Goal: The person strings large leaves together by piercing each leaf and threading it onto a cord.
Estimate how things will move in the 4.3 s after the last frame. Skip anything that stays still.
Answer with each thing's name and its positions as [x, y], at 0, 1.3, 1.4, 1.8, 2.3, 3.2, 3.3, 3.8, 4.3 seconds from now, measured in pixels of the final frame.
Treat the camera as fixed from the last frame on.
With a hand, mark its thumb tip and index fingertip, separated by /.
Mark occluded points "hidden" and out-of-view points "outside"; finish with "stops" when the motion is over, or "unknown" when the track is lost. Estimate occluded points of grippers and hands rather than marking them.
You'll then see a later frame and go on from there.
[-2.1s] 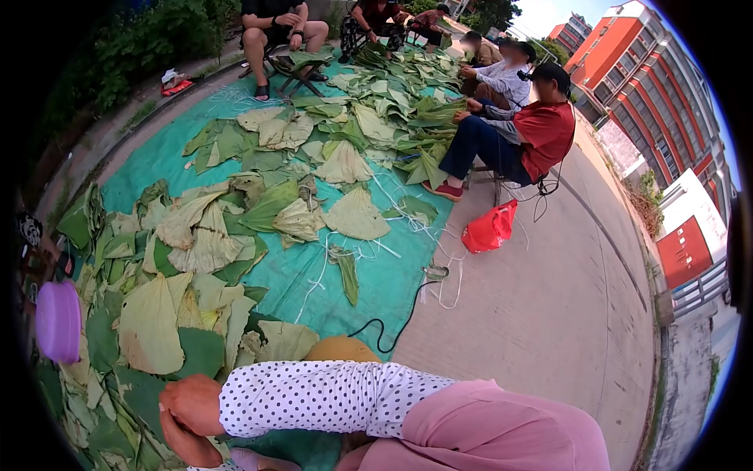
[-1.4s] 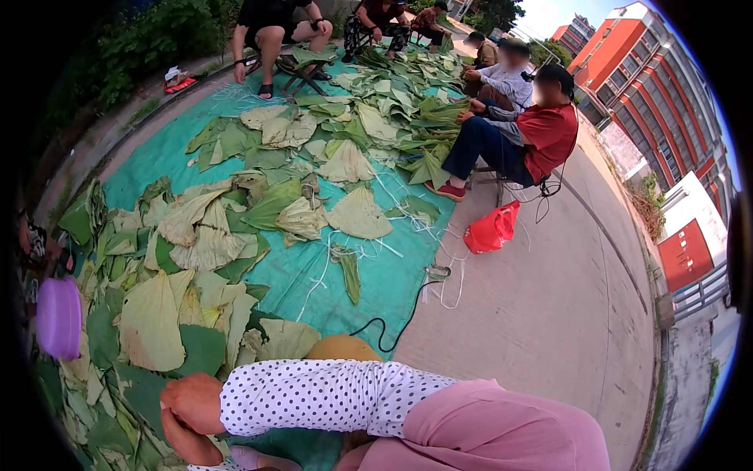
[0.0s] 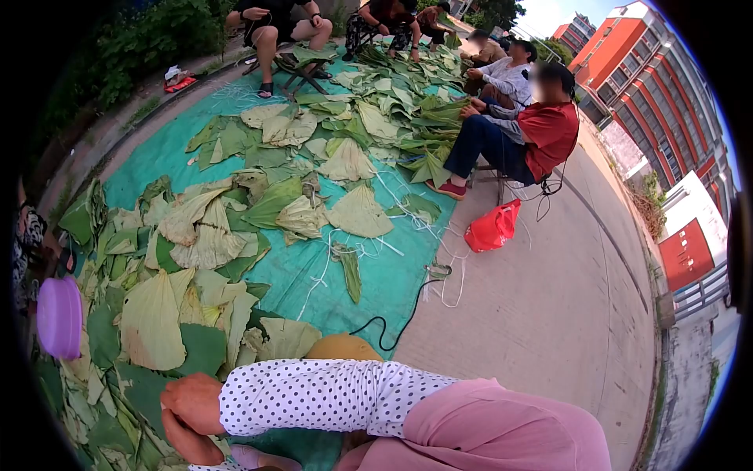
black cord with needle tip: [382, 327] [384, 328] [384, 327] [382, 331] [379, 338] [154, 396] [159, 409] [172, 435] [159, 426]
dark green lotus leaf: [144, 394] [144, 394] [144, 394] [144, 394] [144, 394] [144, 394] [144, 394] [131, 420] [142, 456]

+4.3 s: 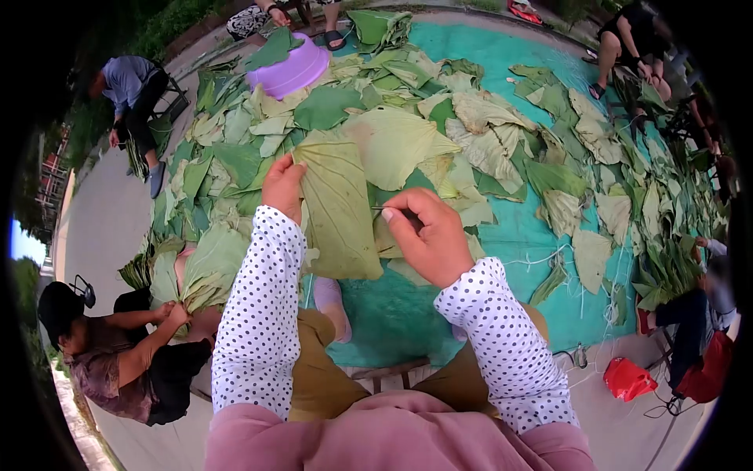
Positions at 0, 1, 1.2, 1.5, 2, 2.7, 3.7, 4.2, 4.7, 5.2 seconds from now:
black cord with needle tip: [379, 208] [366, 211] [370, 211] [374, 215] [371, 199] [366, 175] [428, 242] [432, 259] [370, 212] [359, 226]
dark green lotus leaf: [338, 206] [344, 258] [354, 260] [358, 259] [371, 274] [385, 229] [520, 285] [526, 257] stops
left hand: [300, 163]/[297, 157] [352, 216]/[354, 199] [358, 217]/[360, 199] [362, 217]/[364, 201] [359, 213]/[363, 207] [313, 174]/[320, 169] [239, 174]/[251, 170] [312, 190]/[322, 185] [351, 200]/[355, 194] [491, 389]/[499, 364]
right hand: [392, 217]/[393, 211] [378, 216]/[384, 213] [381, 216]/[387, 214] [383, 215]/[389, 214] [378, 217]/[383, 217] [422, 191]/[426, 195] [553, 304]/[551, 305] [527, 252]/[529, 237] [387, 216]/[386, 217] [369, 232]/[367, 228]

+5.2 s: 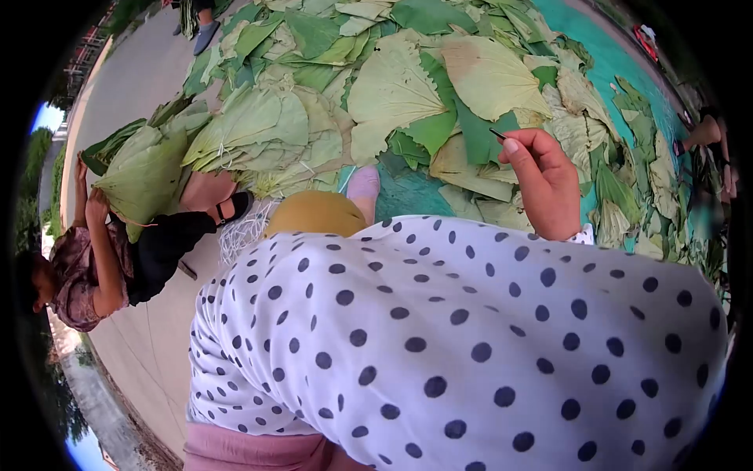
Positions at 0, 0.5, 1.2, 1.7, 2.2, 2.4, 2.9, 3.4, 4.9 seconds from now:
black cord with needle tip: [498, 134] [507, 137] [544, 144] [537, 150] [559, 141] [552, 141] [533, 121] [531, 123] [600, 156]
pale jagged-edged lotus leaf: [391, 94] [391, 94] [391, 94] [389, 77] [420, 98] [455, 125] [472, 166] [468, 169] [563, 153]
left hand: [602, 376]/[618, 352] [576, 384]/[585, 363] [427, 131]/[434, 116] [416, 116]/[425, 96] [441, 47]/[440, 36] [470, 83]/[474, 68] [505, 121]/[507, 100] [502, 130]/[503, 105] [496, 71]/[502, 70]
right hand: [509, 146]/[502, 141] [521, 150]/[515, 147] [556, 156]/[553, 148] [548, 160]/[546, 151] [568, 157]/[565, 155] [561, 156]/[559, 156] [542, 133]/[545, 135] [541, 135]/[545, 140] [637, 212]/[640, 216]

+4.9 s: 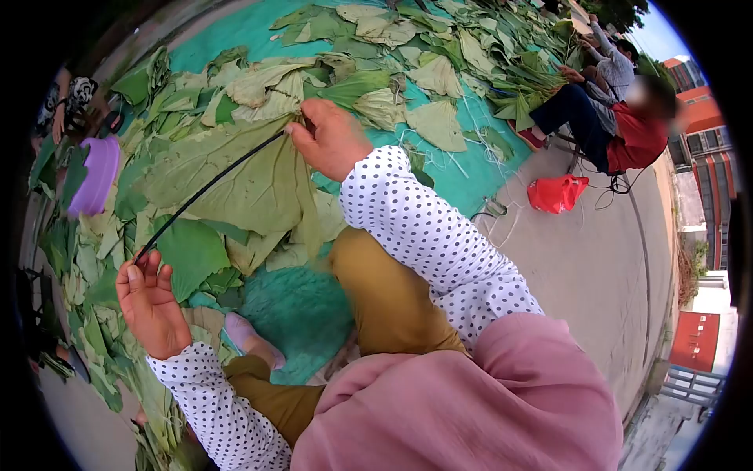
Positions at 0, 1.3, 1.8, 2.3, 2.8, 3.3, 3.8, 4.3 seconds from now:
black cord with needle tip: [212, 183] [260, 223] [251, 239] [247, 243] [244, 278] [257, 272] [242, 260] [239, 282]
dark green lotus leaf: [418, 171] [418, 171] [412, 230] [406, 224] [415, 234] [417, 229] [402, 227] [395, 207]
pale jagged-edged lotus leaf: [241, 177] [377, 195] [370, 193] [367, 194] [378, 186] [388, 199] [382, 190] [384, 185]
left hand: [130, 273]/[133, 259] [97, 308]/[101, 299] [95, 321]/[97, 312] [93, 326]/[97, 318] [90, 371]/[92, 363] [89, 359]/[88, 348] [88, 365]/[88, 357] [86, 388]/[76, 371]
right hand: [296, 132]/[307, 124] [439, 183]/[439, 180] [406, 195]/[401, 185] [409, 187]/[407, 187] [425, 205]/[426, 201] [421, 205]/[421, 201] [403, 196]/[403, 194] [401, 199]/[403, 194]

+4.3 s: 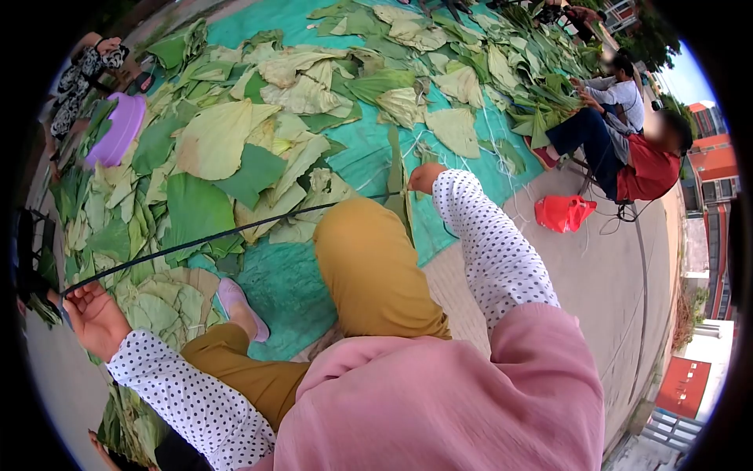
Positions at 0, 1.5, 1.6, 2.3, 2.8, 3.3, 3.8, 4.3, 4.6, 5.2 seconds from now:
black cord with needle tip: [241, 228] [165, 211] [168, 204] [180, 212] [170, 213] [178, 192] [185, 179] [187, 180] [191, 179] [378, 180]
bright green lotus leaf: [198, 214] [198, 214] [198, 214] [190, 214] [161, 221] [179, 220] [205, 212] [203, 215] [203, 214] [205, 205]
left hand: [66, 305]/[61, 287] [145, 219]/[147, 210] [139, 217]/[143, 206] [175, 249]/[184, 254] [139, 236]/[135, 239] [146, 219]/[141, 203] [179, 206]/[173, 188] [182, 210]/[175, 191] [186, 209]/[180, 189] [179, 203]/[181, 193]
right hand: [409, 187]/[412, 183] [176, 211]/[173, 211] [180, 204]/[179, 204] [185, 207]/[180, 205] [178, 210]/[178, 209] [187, 190]/[189, 188] [196, 180]/[199, 176] [197, 181]/[202, 176] [200, 182]/[206, 176] [201, 191]/[203, 186]

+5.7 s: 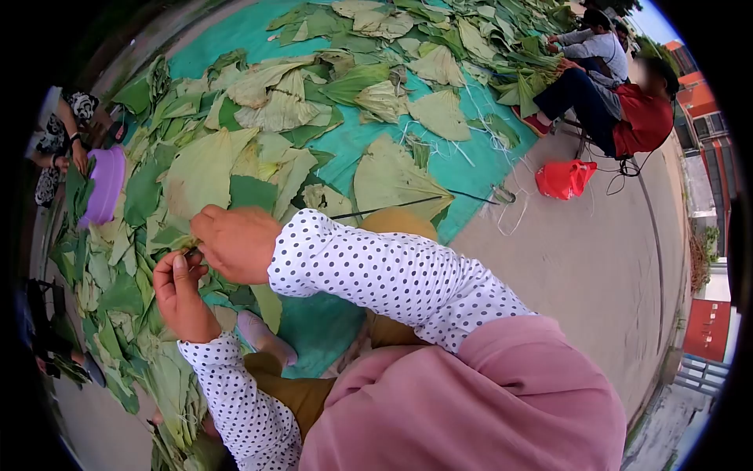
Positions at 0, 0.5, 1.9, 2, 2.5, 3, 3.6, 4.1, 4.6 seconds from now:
black cord with needle tip: [394, 206] [261, 199] [336, 228] [327, 225] [298, 199] [374, 197] [194, 245] [183, 200] [176, 238]
bright green lotus leaf: [182, 239] [316, 212] [364, 188] stops
large yellowish lotus leaf with brown patch: [204, 174] [204, 174] [204, 174] [204, 174] [203, 176] [189, 192] [188, 268] [177, 200] [226, 257]
left hand: [176, 260]/[179, 254] [170, 257]/[175, 250] [180, 233]/[180, 228] [200, 228]/[198, 220] [235, 219]/[227, 205] [128, 232]/[121, 213] [89, 317]/[76, 307] [202, 283]/[175, 249] [161, 256]/[156, 240]
right hand: [202, 258]/[211, 243] [362, 156]/[370, 155] [191, 270]/[192, 269] [194, 275]/[194, 272] [192, 278]/[190, 274] [207, 185]/[207, 186] [200, 239]/[201, 236] [184, 192]/[184, 200] [183, 235]/[187, 232]

